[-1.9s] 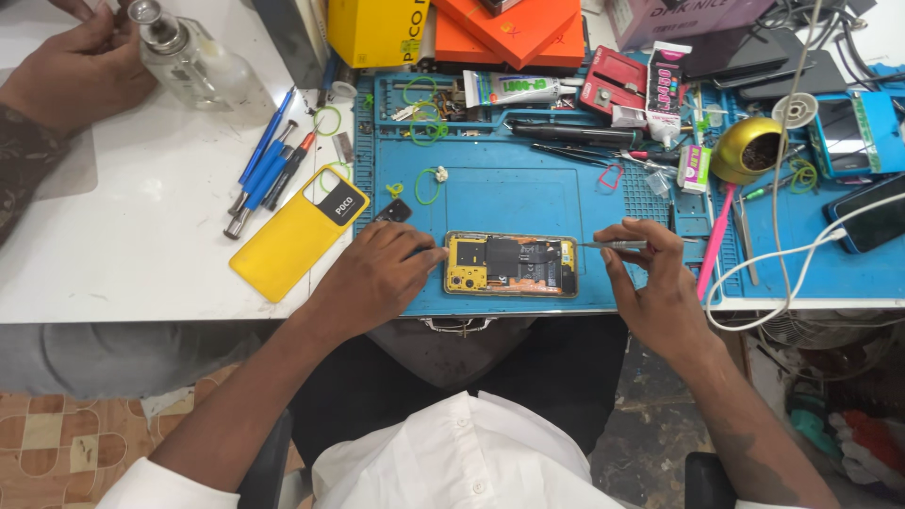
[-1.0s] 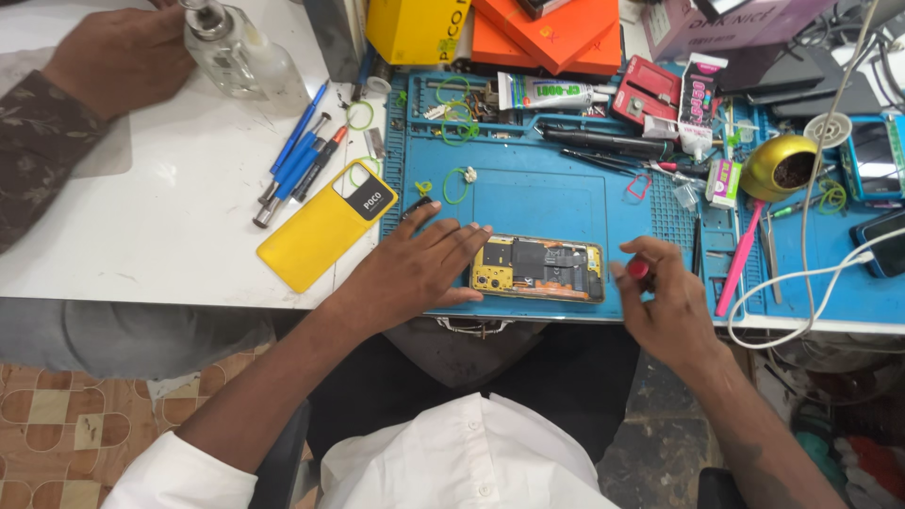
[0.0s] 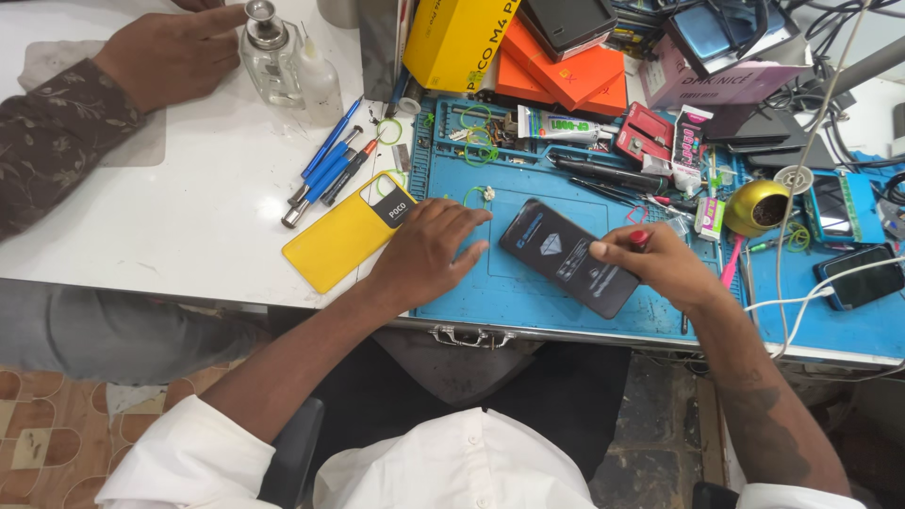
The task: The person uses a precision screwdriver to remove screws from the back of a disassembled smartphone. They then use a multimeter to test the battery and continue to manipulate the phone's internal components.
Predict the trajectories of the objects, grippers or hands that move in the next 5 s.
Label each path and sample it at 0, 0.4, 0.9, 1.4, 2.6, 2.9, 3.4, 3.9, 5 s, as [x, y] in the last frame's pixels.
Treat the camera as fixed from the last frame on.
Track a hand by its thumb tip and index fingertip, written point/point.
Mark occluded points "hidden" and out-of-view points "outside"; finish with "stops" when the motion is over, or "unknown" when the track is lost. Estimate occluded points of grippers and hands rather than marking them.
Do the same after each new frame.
yellow smartphone with back removed: [570, 257] [595, 244] [595, 248] [576, 288] [564, 286] [563, 286] [571, 291] [571, 296] [530, 275]
silver precision screwdriver with red cap: [639, 240] [672, 231] [653, 312] [633, 353] [600, 334] [602, 335] [618, 327] [627, 317] [638, 357]
left hand: [483, 252]/[485, 216] [497, 274]/[485, 200] [512, 275]/[520, 224] [493, 266]/[497, 223] [509, 268]/[500, 251] [501, 263]/[504, 254] [502, 273]/[511, 261] [502, 282]/[512, 268] [484, 264]/[482, 249]
right hand: [600, 250]/[597, 261] [625, 238]/[621, 254] [624, 281]/[636, 257] [610, 318]/[614, 296] [583, 280]/[575, 299] [584, 279]/[578, 294] [591, 283]/[572, 296] [597, 286]/[578, 298] [633, 261]/[573, 283]

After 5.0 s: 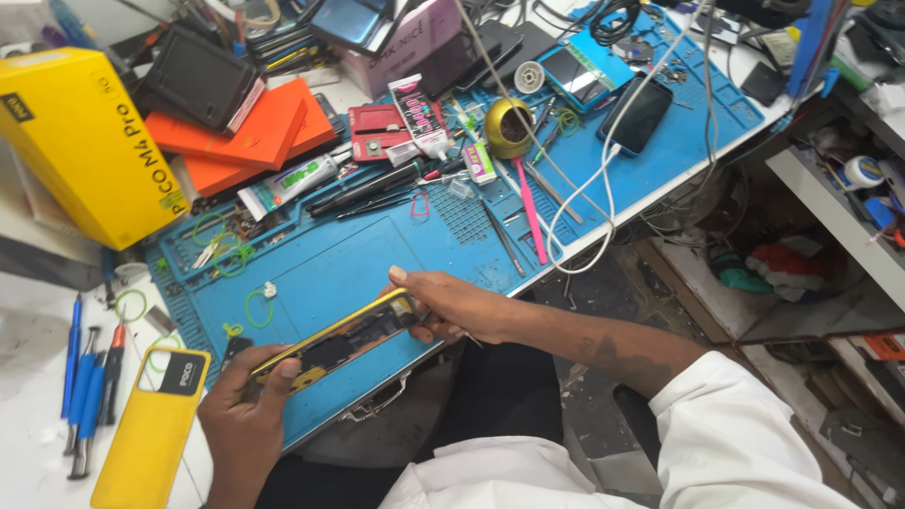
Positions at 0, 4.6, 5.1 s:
yellow smartphone with back removed: [337, 341] hidden [629, 307]
silver precision screwdriver with red cap: [467, 334] [468, 276] [468, 276]
blue probe-like soldering pen with red cable: hidden [854, 123] outside
left hand: [294, 363]/[285, 349] [307, 342]/[290, 320] [678, 271]/[656, 201]
right hand: [395, 269]/[378, 314] [885, 104]/[861, 98] outside

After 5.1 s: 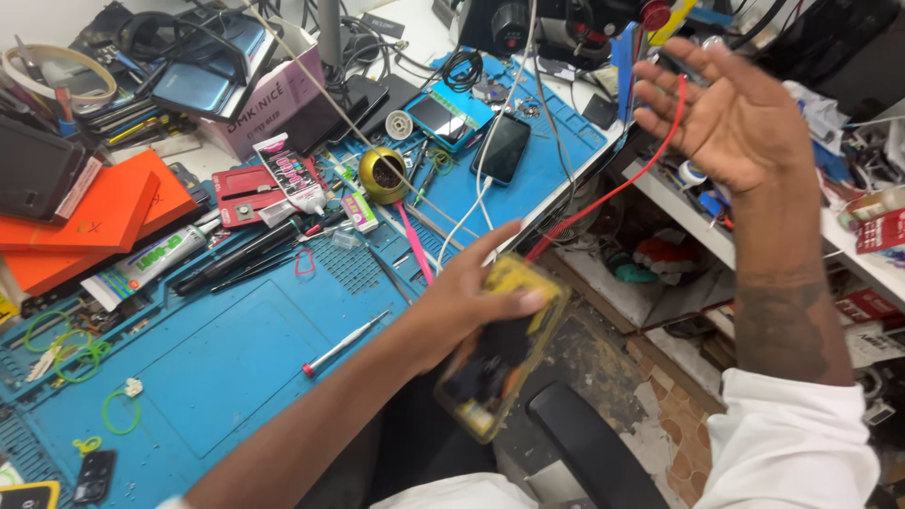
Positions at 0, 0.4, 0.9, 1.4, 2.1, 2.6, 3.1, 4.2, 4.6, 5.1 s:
yellow smartphone with back removed: [502, 346] [613, 257] [612, 238] [569, 233] [325, 379] [282, 437] [279, 438] [279, 410] hidden hidden
blue probe-like soldering pen with red cable: [682, 82] [669, 95] [644, 257] [630, 351] [510, 284] [423, 349] [409, 350] [566, 209] [675, 260] [640, 247]
left hand: [532, 307]/[516, 236] [656, 217]/[643, 210] [636, 174]/[625, 172] [584, 163]/[574, 162] [283, 326]/[286, 284] [236, 396]/[229, 357] [238, 396]/[231, 358] [238, 390]/[208, 363] unknown
right hand: [721, 50]/[673, 44] [710, 79]/[657, 78] [583, 294]/[574, 272] [612, 343]/[613, 369] [517, 292]/[485, 281] [388, 354]/[392, 338] [377, 356]/[380, 340] [564, 199]/[554, 219] [670, 236]/[659, 248] [623, 214]/[614, 212]

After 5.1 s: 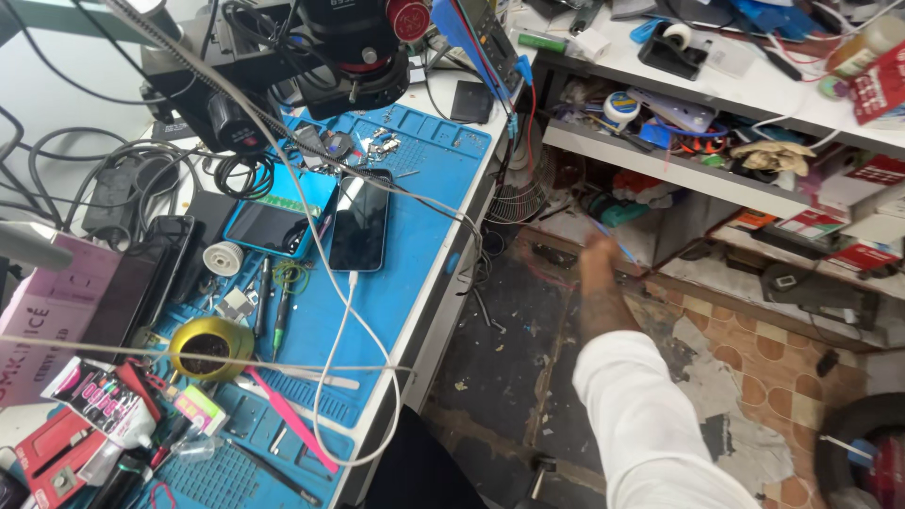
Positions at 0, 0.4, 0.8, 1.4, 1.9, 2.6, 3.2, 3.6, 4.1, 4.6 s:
yellow smartphone with back removed: hidden hidden outside outside outside [27, 484] outside outside stops
right hand: [577, 205]/[567, 206] [543, 229]/[534, 232] [490, 317]/[494, 316] outside outside [56, 495]/[75, 485] outside outside outside outside

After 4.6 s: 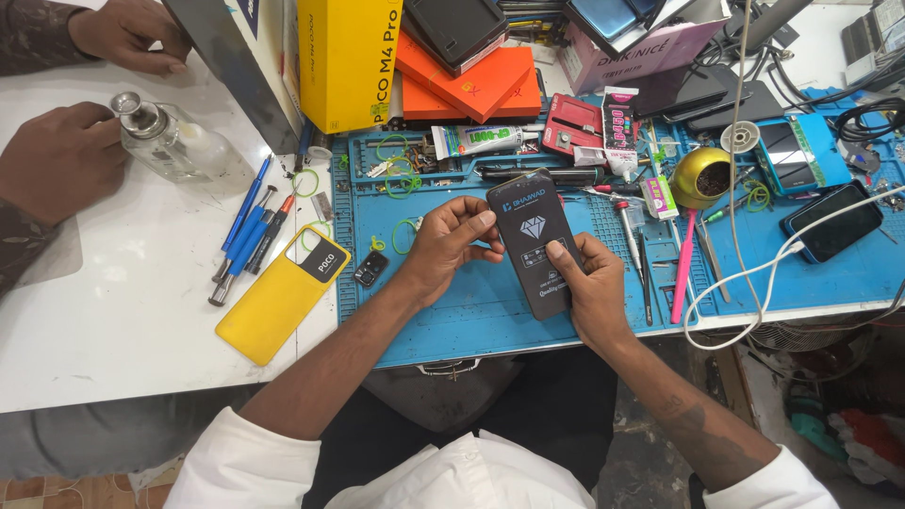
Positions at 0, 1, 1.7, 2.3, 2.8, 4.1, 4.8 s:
left hand: [488, 214]/[494, 219] [489, 215]/[496, 216] [486, 217]/[492, 218] [485, 218]/[492, 223] [483, 214]/[491, 221] [485, 214]/[490, 193] [480, 214]/[484, 198]

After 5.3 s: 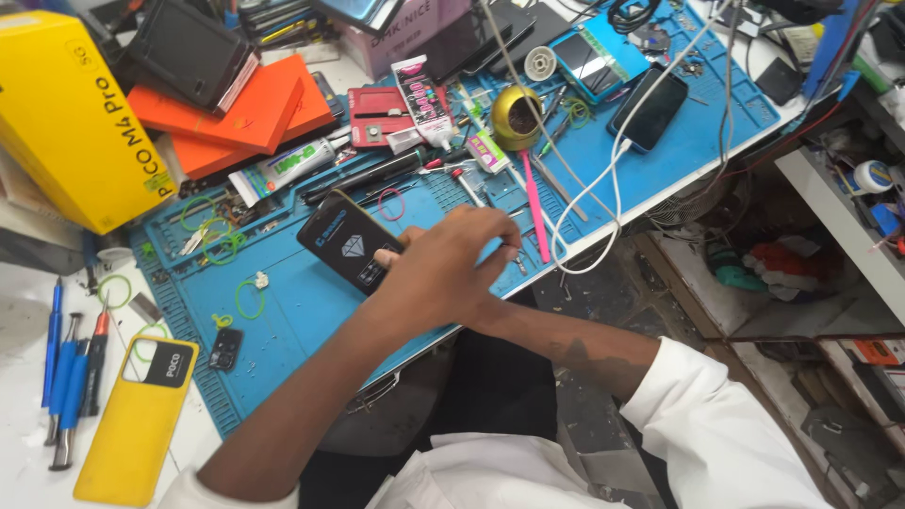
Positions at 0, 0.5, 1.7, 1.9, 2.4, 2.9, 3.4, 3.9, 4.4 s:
yellow smartphone with back removed: [358, 249] [360, 247] [378, 255] [376, 270] [369, 305] [366, 307] [366, 304] stops
left hand: [501, 254]/[506, 244] [555, 200]/[554, 192] [330, 176]/[321, 168] [295, 293]/[262, 271] [294, 325]/[273, 317] [285, 327]/[280, 323] [308, 328]/[290, 320] [343, 329]/[321, 322] [306, 314]/[283, 312]
right hand: [387, 269]/[401, 261] [380, 257]/[398, 266] [392, 246]/[393, 258] [389, 252]/[386, 274] [383, 283]/[383, 299] [380, 284]/[384, 301] stops

